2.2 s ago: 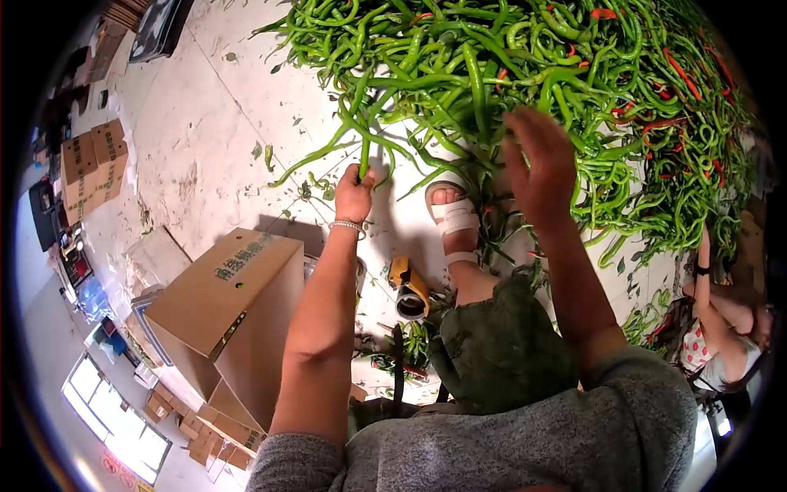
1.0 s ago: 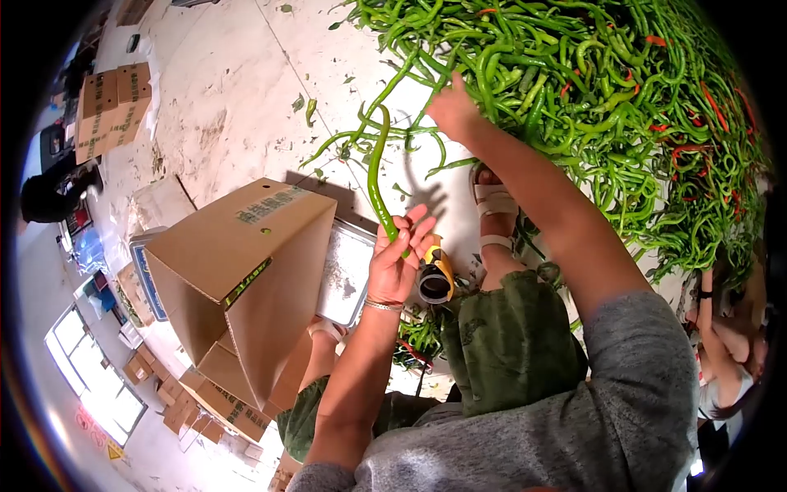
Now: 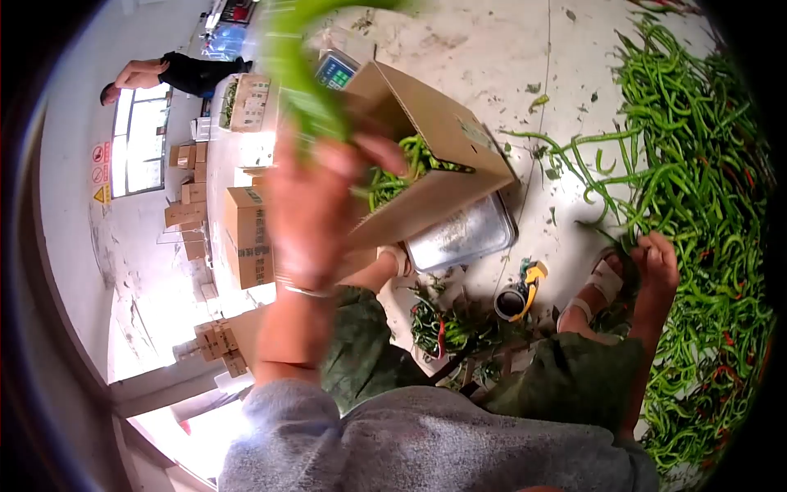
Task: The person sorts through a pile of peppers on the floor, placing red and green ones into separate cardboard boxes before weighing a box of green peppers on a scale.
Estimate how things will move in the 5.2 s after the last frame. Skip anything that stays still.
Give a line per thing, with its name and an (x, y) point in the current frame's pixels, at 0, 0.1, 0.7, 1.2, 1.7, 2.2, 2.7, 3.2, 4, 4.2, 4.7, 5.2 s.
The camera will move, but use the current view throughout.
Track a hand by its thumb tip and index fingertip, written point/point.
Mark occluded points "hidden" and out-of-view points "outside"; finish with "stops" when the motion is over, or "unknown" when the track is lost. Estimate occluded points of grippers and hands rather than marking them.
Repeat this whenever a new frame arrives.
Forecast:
long green peppers: (295, 68) (185, 54) hidden hidden hidden hidden hidden hidden hidden hidden hidden hidden
small bunch of green peppers: hidden hidden hidden hidden hidden (610, 262) (608, 259) (635, 252) (218, 336) (170, 261) hidden hidden
left hand: (343, 132)/(362, 105) (207, 82)/(220, 71) (580, 249)/(583, 235) (614, 269)/(618, 264) (672, 254)/(678, 227) (615, 280)/(622, 272) (613, 239)/(627, 232) (625, 206)/(646, 214) (195, 327)/(194, 307) (149, 247)/(149, 239) (211, 97)/(227, 76) (532, 297)/(550, 289)
right hand: (657, 249)/(653, 234) (655, 252)/(651, 238) (667, 290)/(672, 281) (707, 233)/(707, 220) (766, 267)/(769, 255) (694, 261)/(696, 255) (686, 233)/(679, 239) (645, 296)/(624, 305) outside/(587, 465) outside/(636, 457) (627, 401)/(633, 392) (718, 304)/(716, 306)

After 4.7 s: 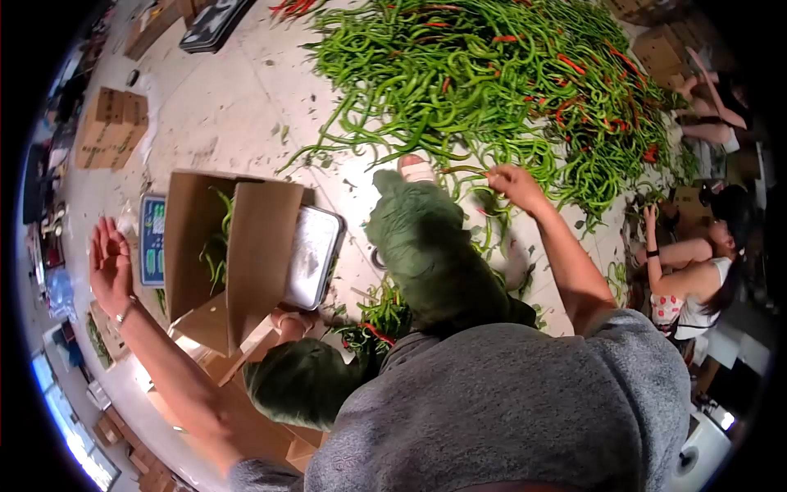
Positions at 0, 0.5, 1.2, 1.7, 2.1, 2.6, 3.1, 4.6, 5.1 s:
large bunch of green peppers: hidden hidden (453, 90) (386, 103) (356, 136) (343, 176) (329, 177) (322, 184) (322, 202)
left hand: (95, 244)/(97, 228) (334, 180)/(344, 173) (373, 163)/(379, 161) (349, 141)/(356, 137) (347, 139)/(352, 134) (344, 175)/(344, 178) (337, 181)/(332, 174) (330, 181)/(326, 179) (332, 203)/(329, 198)
right hand: (489, 177)/(489, 173) (488, 93)/(492, 97) (456, 100)/(462, 99) (384, 118)/(386, 107) (376, 150)/(366, 133) (401, 138)/(402, 132) (381, 124)/(386, 123) (365, 110)/(355, 107) (342, 112)/(335, 111)

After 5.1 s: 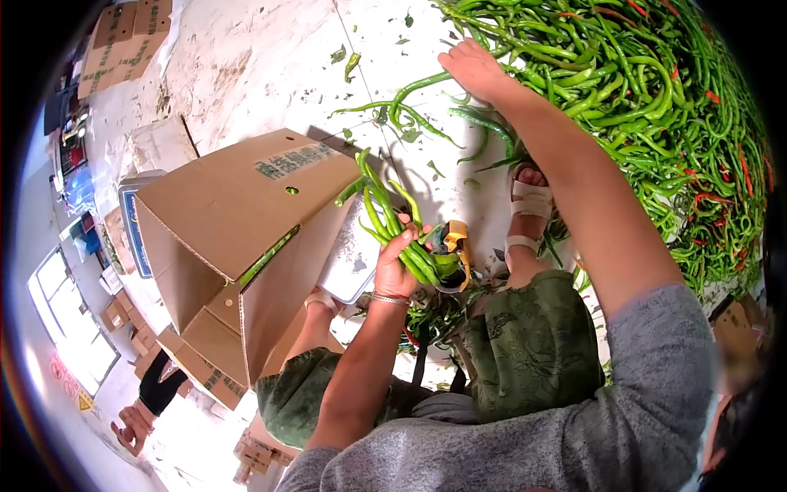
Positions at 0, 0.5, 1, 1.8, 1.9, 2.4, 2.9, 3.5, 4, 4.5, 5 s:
large bunch of green peppers: (393, 224) (395, 225) (425, 211) (368, 305) (377, 300) (369, 297) (348, 298) (338, 308) (337, 308) (335, 302) (341, 296)
curved green peppers: hidden hidden hidden hidden hidden (510, 138) (475, 74) (517, 122) hidden hidden hidden
handful of thin green peppers: hidden hidden hidden hidden hidden hidden hidden hidden (467, 152) (455, 169) (422, 173)
left hand: (408, 234)/(405, 218) (408, 233)/(404, 217) (436, 213)/(441, 201) (399, 349)/(393, 310) (405, 345)/(399, 308) (394, 348)/(392, 305) (375, 345)/(380, 302) (364, 346)/(367, 300) (362, 348)/(366, 301) (362, 344)/(366, 302) (365, 337)/(371, 297)
right hand: (456, 64)/(444, 59) (428, 132)/(429, 123) (468, 247)/(462, 223) (484, 245)/(487, 241) (483, 211)/(486, 209) (501, 95)/(503, 94) (487, 90)/(489, 82) (491, 94)/(489, 97) (498, 145)/(492, 140) (474, 159)/(468, 155) (444, 163)/(442, 160)

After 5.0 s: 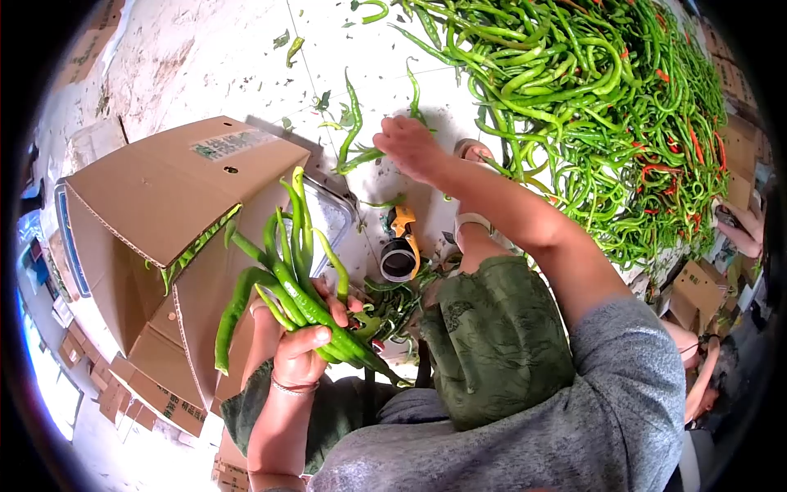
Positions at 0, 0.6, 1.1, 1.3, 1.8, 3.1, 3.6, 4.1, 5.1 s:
large bunch of green peppers: (293, 285) (295, 286) (287, 279) (290, 273) (288, 256) outside hidden hidden hidden
handful of thin green peppers: (366, 155) (407, 78) (376, 34) (371, 13) (354, 4) hidden (156, 355) (112, 418) (123, 463)
left hand: (326, 330)/(326, 285) (326, 336)/(327, 287) (318, 327)/(324, 280) (318, 322)/(322, 276) (308, 310)/(316, 266) outside (152, 449)/(121, 430) (135, 436)/(127, 422) (143, 478)/(129, 458)
right hand: (389, 143)/(387, 141) (403, 82)/(412, 76) (356, 36)/(359, 47) (355, 14)/(360, 19) (348, 13)/(359, 19) unknown

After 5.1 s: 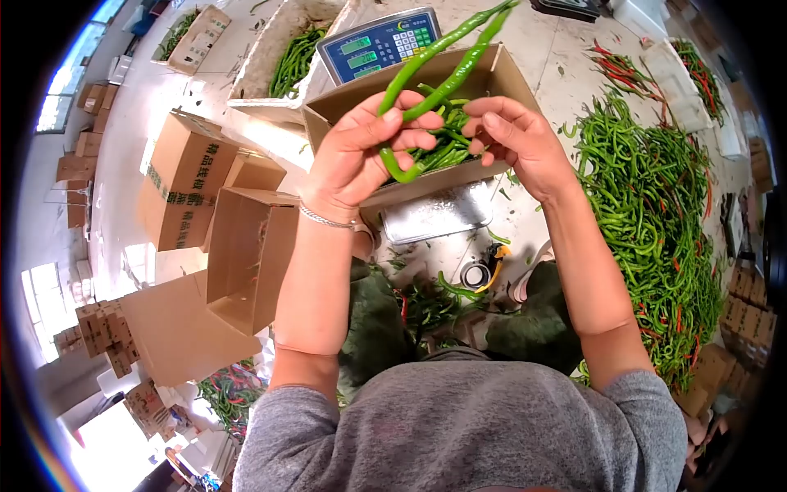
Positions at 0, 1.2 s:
handful of thin green peppers: (424, 86) (546, 107)
left hand: (393, 109)/(416, 96) (443, 108)/(436, 82)
right hand: (490, 113)/(470, 108) (555, 102)/(539, 105)

